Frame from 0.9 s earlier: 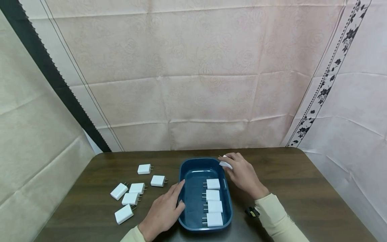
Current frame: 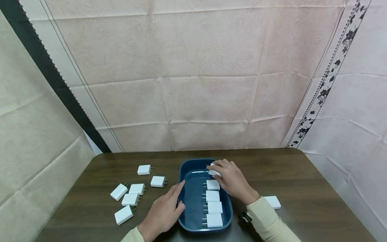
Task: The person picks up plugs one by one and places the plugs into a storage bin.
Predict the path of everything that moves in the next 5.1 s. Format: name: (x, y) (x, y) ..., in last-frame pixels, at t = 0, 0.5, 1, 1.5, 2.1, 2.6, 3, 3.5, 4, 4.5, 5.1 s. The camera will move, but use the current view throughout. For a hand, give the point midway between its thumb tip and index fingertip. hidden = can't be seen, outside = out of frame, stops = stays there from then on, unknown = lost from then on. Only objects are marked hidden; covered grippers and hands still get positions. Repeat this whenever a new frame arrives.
white plug adapter: (215, 171) (213, 176) stops

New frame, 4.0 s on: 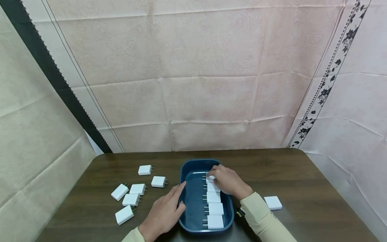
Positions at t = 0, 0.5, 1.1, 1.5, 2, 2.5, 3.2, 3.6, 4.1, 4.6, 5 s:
white plug adapter: (273, 202) (273, 202) (273, 202) (273, 202) hidden hidden hidden (268, 203) (268, 203) (267, 202) (261, 200)
right hand: (209, 179) (209, 179) (213, 177) (217, 175) (222, 176) (237, 184) (254, 198) (260, 206) (263, 207) (263, 205) (256, 202)

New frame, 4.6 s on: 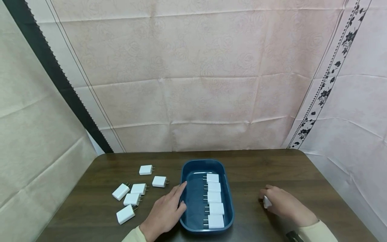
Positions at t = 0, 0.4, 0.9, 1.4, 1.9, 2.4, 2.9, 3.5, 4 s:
white plug adapter: (267, 202) (262, 200) (251, 196) (242, 194) (237, 193) (227, 193) (221, 199) (220, 203) (219, 205)
right hand: (263, 205) (256, 202) (245, 196) (235, 194) (230, 193) (220, 194) (213, 201) (213, 205) (213, 207)

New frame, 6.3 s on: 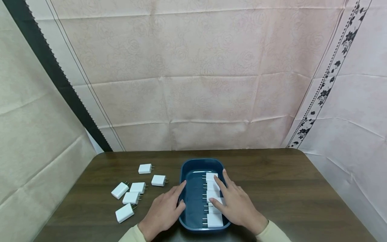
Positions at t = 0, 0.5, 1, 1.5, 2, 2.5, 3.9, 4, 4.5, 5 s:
white plug adapter: (131, 198) (131, 198) (131, 198) (135, 195) (139, 193) (139, 191) (137, 191) (137, 191) (144, 187) (148, 185)
left hand: (183, 191) (181, 187) (165, 188) (148, 188) (142, 193) (139, 195) (138, 192) (140, 190) (147, 188) (152, 185)

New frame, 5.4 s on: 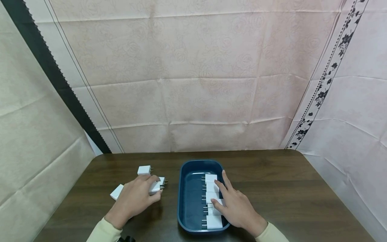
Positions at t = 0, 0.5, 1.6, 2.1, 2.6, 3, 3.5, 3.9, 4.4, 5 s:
white plug adapter: (154, 187) (164, 191) (180, 198) (186, 202) (188, 207) (190, 212) (190, 213) (190, 215) (193, 216) (195, 218)
left hand: (159, 187) (171, 190) (185, 197) (189, 202) (191, 206) (194, 211) (194, 214) (195, 217) (197, 219) (200, 219)

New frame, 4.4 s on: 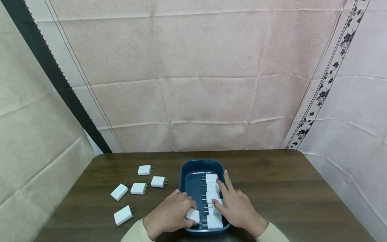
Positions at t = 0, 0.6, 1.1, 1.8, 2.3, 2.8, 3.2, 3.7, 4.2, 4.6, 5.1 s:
left hand: (197, 218) (200, 219) (200, 223) (200, 222) (201, 224) (202, 219) (199, 214) (190, 196) (177, 181) (168, 179) (163, 180)

